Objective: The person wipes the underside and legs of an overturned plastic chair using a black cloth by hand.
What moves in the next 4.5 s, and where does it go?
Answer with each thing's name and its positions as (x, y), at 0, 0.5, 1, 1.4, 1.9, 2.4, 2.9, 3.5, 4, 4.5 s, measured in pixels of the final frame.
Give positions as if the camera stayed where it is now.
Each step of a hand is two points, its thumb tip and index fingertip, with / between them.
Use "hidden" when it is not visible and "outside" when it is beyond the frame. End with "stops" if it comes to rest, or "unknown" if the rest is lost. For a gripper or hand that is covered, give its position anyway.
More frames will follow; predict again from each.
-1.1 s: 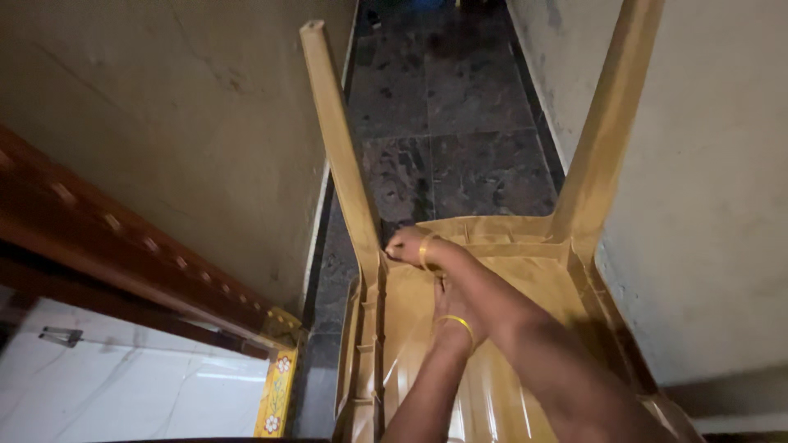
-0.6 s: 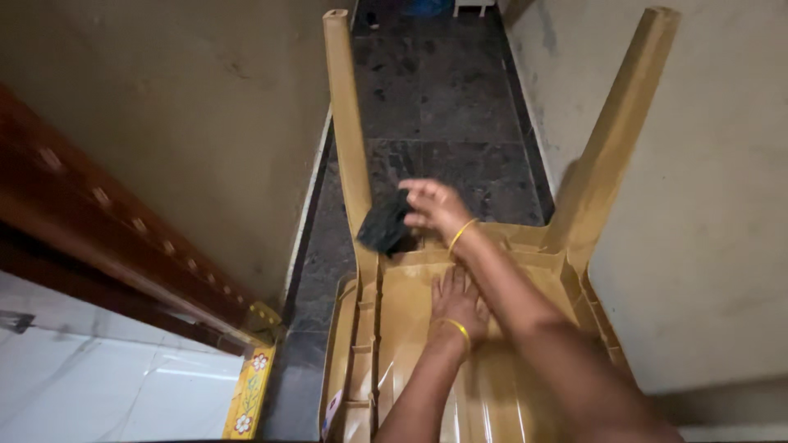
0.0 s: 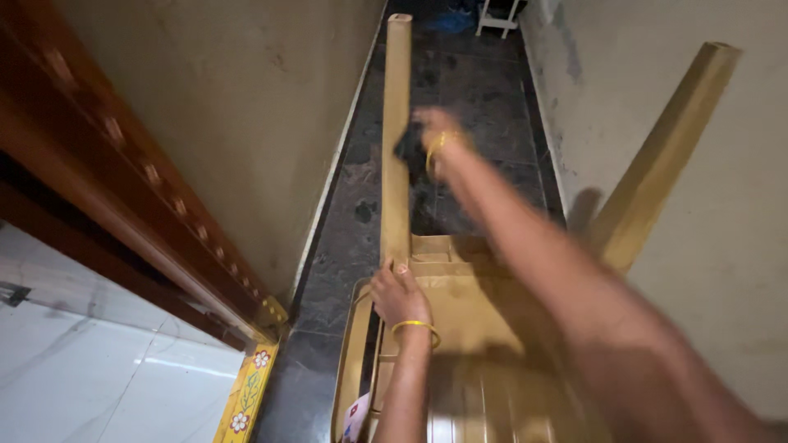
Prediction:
tan plastic chair: (480, 345) (484, 344) (490, 340) (489, 347) (502, 352) (505, 366) (516, 354) (505, 361) (501, 363) (490, 359)
black cloth: (412, 150) (399, 61) (396, 244) (376, 273) (382, 295) (455, 331) (557, 304) (446, 291) (425, 426) outside
left hand: (401, 268)/(387, 261) (386, 266)/(373, 260) (339, 275)/(345, 267) (321, 283)/(346, 268) (321, 280)/(351, 260) (408, 277)/(402, 277) (581, 352)/(566, 312) (443, 313)/(429, 293) outside outside
right hand: (431, 141)/(418, 119) (407, 54)/(396, 32) (400, 271)/(391, 268) (394, 304)/(390, 298) (426, 293)/(398, 289) (570, 307)/(565, 291) (626, 299)/(633, 285) (544, 311)/(539, 302) (542, 314)/(534, 306) (541, 314)/(532, 308)

